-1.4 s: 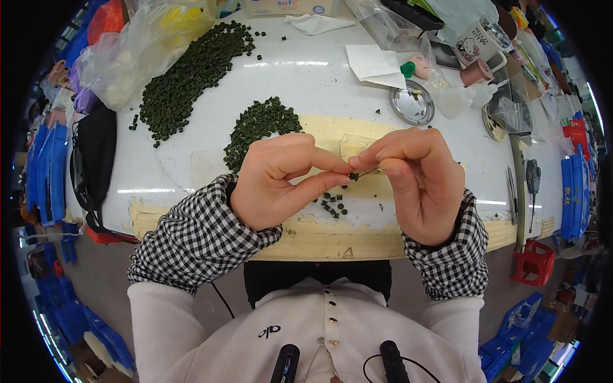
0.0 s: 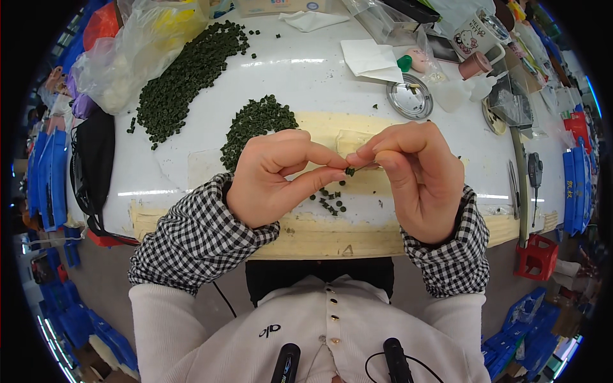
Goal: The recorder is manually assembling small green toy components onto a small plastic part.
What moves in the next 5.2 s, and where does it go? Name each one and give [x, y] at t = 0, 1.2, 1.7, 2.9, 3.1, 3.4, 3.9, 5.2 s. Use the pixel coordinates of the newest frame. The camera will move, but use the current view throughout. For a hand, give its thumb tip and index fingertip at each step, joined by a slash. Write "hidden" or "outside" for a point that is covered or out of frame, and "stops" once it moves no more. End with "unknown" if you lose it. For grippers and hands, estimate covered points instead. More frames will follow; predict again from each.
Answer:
needle glue applicator: [371, 166] [375, 137] [375, 137] [375, 137] [375, 137] [375, 137] [375, 137] hidden
small green toy assembly: [350, 171] [336, 144] [335, 148] [336, 150] [334, 150] [334, 148] [330, 194] hidden
left hand: [334, 180]/[340, 163] [320, 155]/[326, 139] [321, 156]/[328, 140] [314, 159]/[331, 136] [314, 159]/[331, 137] [318, 157]/[328, 140] [320, 196]/[323, 188] [309, 136]/[332, 123]
right hand: [385, 155]/[383, 148] [357, 172]/[339, 139] [357, 174]/[339, 144] [358, 176]/[340, 145] [359, 178]/[340, 148] [367, 166]/[351, 136] [441, 176]/[442, 172] [366, 162]/[356, 141]

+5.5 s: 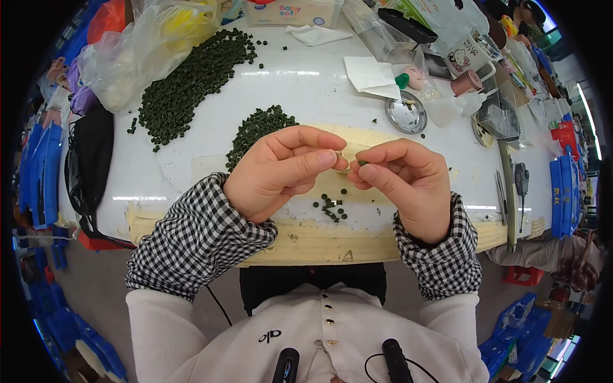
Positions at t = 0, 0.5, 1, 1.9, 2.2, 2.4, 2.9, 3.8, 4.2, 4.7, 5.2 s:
needle glue applicator: [377, 150] [377, 150] [377, 150] [377, 150] [377, 150] [377, 150] [377, 150] [377, 150] [377, 150] [377, 150] [389, 160]
small green plastic wheel: [340, 155] [339, 154] [344, 164] [337, 151] [339, 151] [342, 151] [340, 155] [340, 155] [340, 156] [340, 157] [345, 167]
small green plastic cap: [363, 163] [365, 156] [351, 163] [341, 151] [342, 151] [346, 151] [344, 155] [344, 155] [345, 155] [344, 157] [349, 168]
left hand: [321, 153]/[337, 144] [324, 160]/[343, 148] [328, 162]/[339, 161] [323, 152]/[334, 151] [328, 161]/[333, 148] [327, 169]/[335, 149] [323, 166]/[333, 147] [324, 167]/[333, 149] [325, 167]/[332, 148] [324, 169]/[333, 152] [330, 177]/[338, 162]
right hand: [365, 175]/[358, 156] [368, 167]/[364, 151] [359, 173]/[356, 159] [349, 178]/[341, 153] [351, 179]/[342, 154] [354, 178]/[346, 153] [354, 181]/[342, 157] [357, 180]/[344, 154] [356, 181]/[346, 155] [390, 151]/[395, 141] [407, 153]/[409, 144]

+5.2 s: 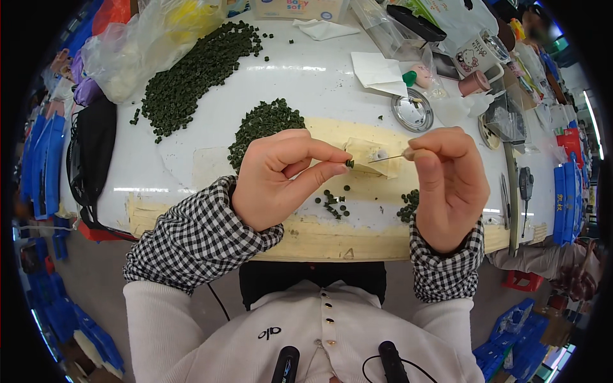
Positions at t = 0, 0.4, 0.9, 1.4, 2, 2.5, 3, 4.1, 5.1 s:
needle glue applicator: [395, 157] [380, 165] [397, 152] [382, 147] stops
left hand: [333, 173]/[342, 157] [335, 178]/[343, 164] [333, 177]/[343, 162] [329, 168]/[338, 153] [326, 163]/[341, 147] [326, 164]/[337, 148] [327, 165]/[337, 151] [316, 183]/[318, 180] [326, 157]/[326, 160]
right hand: [413, 151]/[415, 142] [393, 156]/[389, 149] [416, 144]/[411, 142] [401, 148]/[405, 134] [360, 186]/[347, 158] [363, 184]/[351, 154] [361, 187]/[347, 159] [426, 304]/[426, 306] [373, 318]/[376, 323]

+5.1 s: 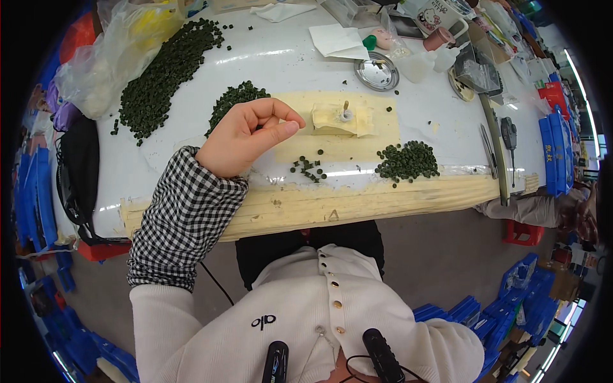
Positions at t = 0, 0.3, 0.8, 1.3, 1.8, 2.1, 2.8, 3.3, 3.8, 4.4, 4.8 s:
small green plastic wheel: hidden hidden hidden hidden hidden [298, 130] [314, 144] [321, 114] [317, 115] [324, 122] [325, 122]
small green plastic cap: hidden hidden hidden hidden hidden hidden hidden [361, 110] [343, 114] [329, 120] [330, 121]
left hand: [294, 127]/[296, 130] [290, 121]/[295, 124] [281, 120]/[297, 117] [280, 118]/[296, 128] [284, 128]/[298, 124] [286, 129]/[300, 123] [299, 144]/[315, 138] [307, 118]/[320, 106] [305, 122]/[307, 109] [313, 135]/[316, 115] [317, 138]/[317, 118]
right hand: [378, 287]/[382, 291] [377, 289]/[380, 293] [374, 289]/[378, 292] [445, 213]/[446, 216] [398, 147]/[400, 145] [396, 140]/[399, 137] [397, 132]/[403, 129] [377, 104]/[350, 97] [350, 119]/[332, 106] [333, 128]/[321, 112] [330, 130]/[322, 113]

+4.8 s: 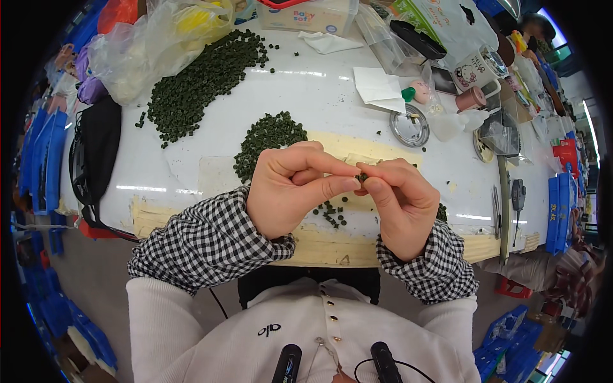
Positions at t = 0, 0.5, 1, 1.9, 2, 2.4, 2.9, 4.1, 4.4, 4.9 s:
needle glue applicator: [379, 163] [379, 163] hidden hidden hidden hidden hidden [396, 174] [391, 179] [384, 182]
small green plastic wheel: [360, 177] [359, 177] [352, 165] [351, 157] [349, 154] [348, 155] [348, 152] [354, 173] [358, 180] [359, 182]
small green plastic cap: [364, 177] [364, 177] [354, 163] [355, 157] [354, 154] [351, 155] [352, 152] [358, 174] [362, 181] [362, 183]
left hand: [350, 191]/[354, 173] [348, 189]/[353, 174] [340, 175]/[345, 159] [334, 171]/[341, 152] [332, 167]/[339, 148] [331, 165]/[340, 147] [332, 163]/[339, 147] [340, 181]/[351, 165] [345, 188]/[355, 173] [343, 190]/[352, 176]
right hand: [363, 185]/[358, 167] [362, 185]/[360, 165] [359, 200]/[354, 152] [363, 194]/[361, 148] [365, 194]/[361, 148] [367, 192]/[354, 155] [372, 185]/[356, 151] [409, 172]/[410, 162] [401, 175]/[398, 166] [391, 179]/[392, 171]

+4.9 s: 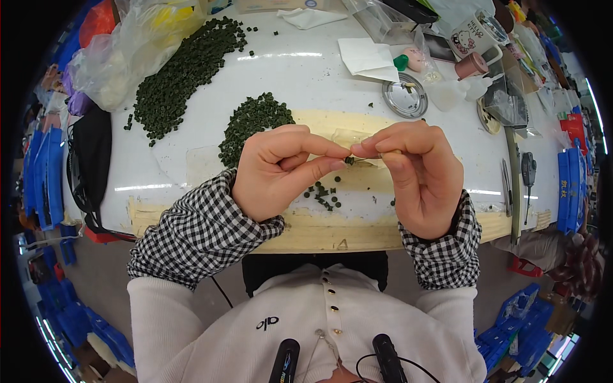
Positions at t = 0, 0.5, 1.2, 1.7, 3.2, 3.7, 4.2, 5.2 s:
needle glue applicator: [374, 158] [384, 135] [371, 136] [371, 136] [371, 136] hidden hidden hidden
small green plastic wheel: [348, 160] [347, 160] [336, 136] [332, 137] hidden hidden hidden hidden
small green plastic cap: [351, 161] [351, 161] [340, 135] [336, 137] hidden hidden hidden hidden
small green plastic wheel: hidden hidden hidden hidden hidden [308, 117] [321, 136] [331, 144]
left hand: [331, 170]/[340, 154] [333, 172]/[339, 155] [320, 148]/[326, 130] [317, 149]/[325, 134] [282, 90]/[310, 91] [298, 110]/[327, 108] [307, 142]/[322, 120] [320, 152]/[326, 139]
right hand: [380, 154]/[380, 144] [395, 130]/[396, 127] [365, 162]/[356, 134] [360, 164]/[349, 133] [425, 164]/[430, 157] [356, 149]/[350, 132] [355, 149]/[354, 132] [346, 152]/[344, 137]

